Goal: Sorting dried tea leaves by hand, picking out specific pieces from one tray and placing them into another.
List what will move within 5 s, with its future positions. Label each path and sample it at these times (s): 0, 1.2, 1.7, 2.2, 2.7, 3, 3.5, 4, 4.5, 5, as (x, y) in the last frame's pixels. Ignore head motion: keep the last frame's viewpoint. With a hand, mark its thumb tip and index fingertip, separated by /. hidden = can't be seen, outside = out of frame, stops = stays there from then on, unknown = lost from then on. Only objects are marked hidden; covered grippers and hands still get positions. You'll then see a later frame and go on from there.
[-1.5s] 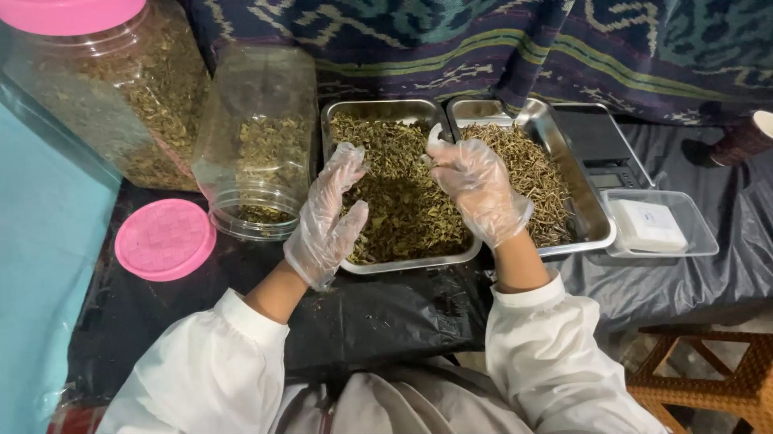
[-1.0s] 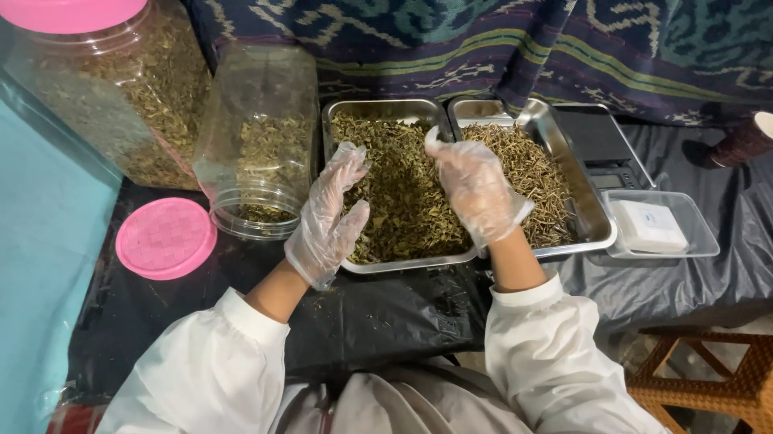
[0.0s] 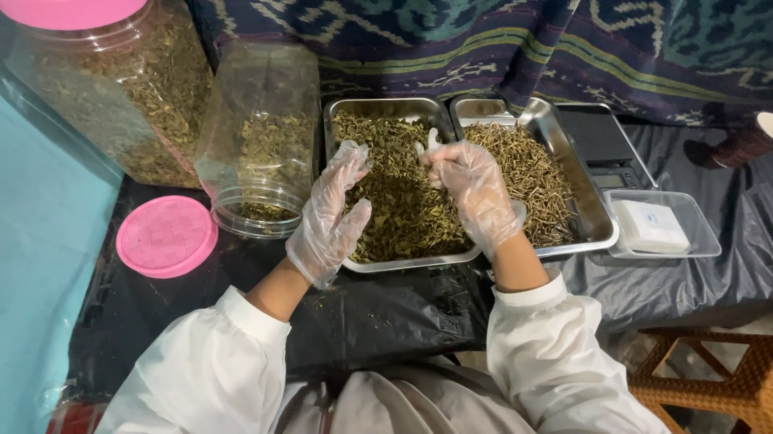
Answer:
right hand: (432, 167)/(425, 158) (434, 172)/(432, 169) (388, 183)/(383, 184) (470, 158)/(465, 147) (489, 164)/(482, 154) (482, 177)/(475, 168) (471, 184)/(464, 172) (485, 182)/(476, 171) (471, 198)/(460, 186) (408, 192)/(400, 180)

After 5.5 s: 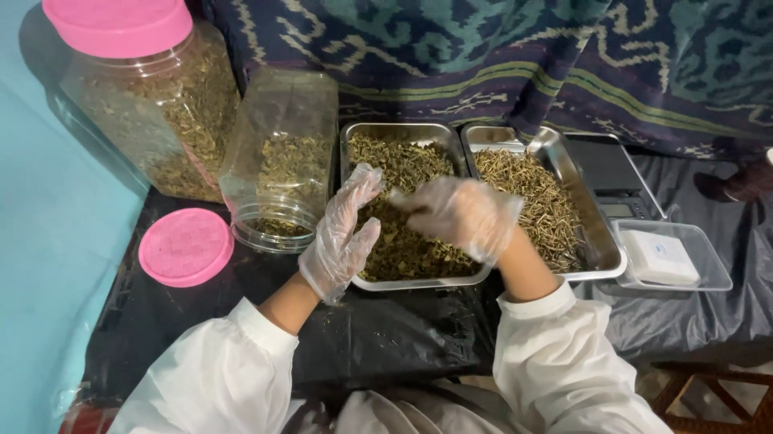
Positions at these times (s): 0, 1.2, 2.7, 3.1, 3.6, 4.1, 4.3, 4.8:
left hand: (382, 225)/(369, 174) (379, 227)/(371, 181) (384, 232)/(379, 184) (386, 232)/(377, 186) (387, 231)/(374, 188) (384, 226)/(376, 187) stops
right hand: (404, 208)/(395, 194) (430, 222)/(435, 226) (432, 205)/(416, 196) (430, 209)/(420, 203) (514, 198)/(523, 192) (442, 210)/(456, 212) (422, 216)/(440, 217) (451, 195)/(444, 194)

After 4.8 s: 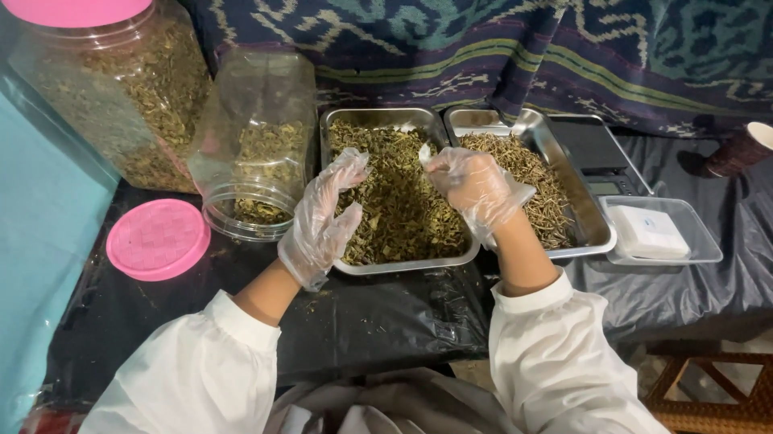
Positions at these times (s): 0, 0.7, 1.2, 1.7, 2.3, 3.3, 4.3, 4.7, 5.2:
right hand: (435, 176)/(428, 175) (408, 194)/(409, 184) (428, 165)/(429, 162) (476, 149)/(480, 156) (409, 185)/(419, 179) (419, 197)/(428, 200) (506, 154)/(509, 158) (458, 175)/(456, 178) (445, 176)/(441, 176)

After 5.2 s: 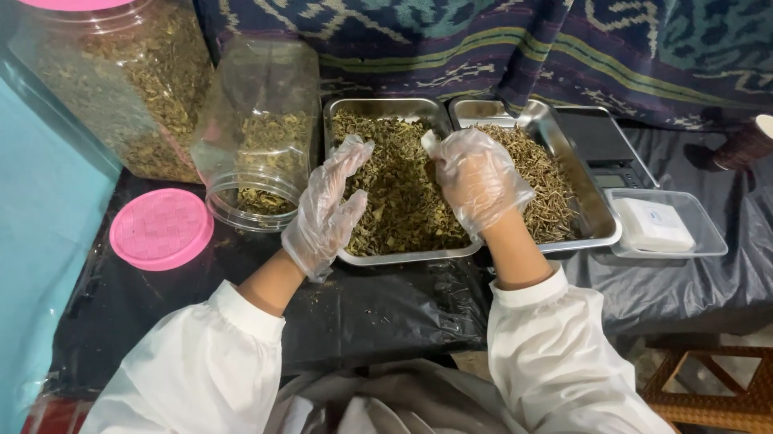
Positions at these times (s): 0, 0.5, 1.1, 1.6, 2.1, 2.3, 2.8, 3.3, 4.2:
left hand: (371, 192)/(362, 149) (374, 195)/(363, 148) (370, 195)/(364, 151) (370, 197)/(352, 147) stops
right hand: (451, 167)/(446, 167) (415, 203)/(395, 184) (414, 199)/(387, 170) (406, 193)/(388, 184) (410, 242)/(393, 239) (403, 221)/(395, 215) (399, 161)/(389, 140) (415, 161)/(407, 157) (413, 181)/(429, 181)

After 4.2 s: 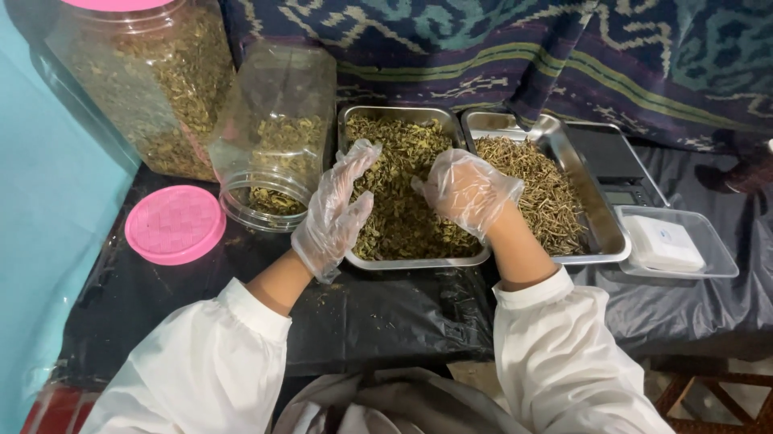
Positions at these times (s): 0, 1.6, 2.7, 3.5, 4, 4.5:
right hand: (423, 190)/(440, 191) (423, 214)/(422, 215) (518, 172)/(502, 168) (439, 200)/(442, 207) (416, 210)/(425, 204) (412, 194)/(405, 185)

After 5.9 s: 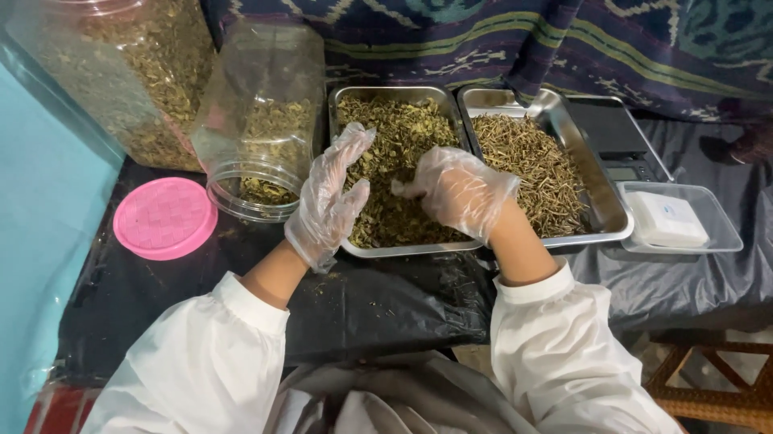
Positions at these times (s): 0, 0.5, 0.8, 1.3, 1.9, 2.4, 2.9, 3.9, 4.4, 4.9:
right hand: (419, 193)/(402, 186) (395, 189)/(385, 184) (417, 197)/(420, 191) (412, 166)/(404, 146) (388, 195)/(384, 179) (382, 205)/(384, 202) (443, 158)/(442, 160) (436, 180)/(427, 166) (433, 177)/(432, 131) (398, 188)/(397, 152)

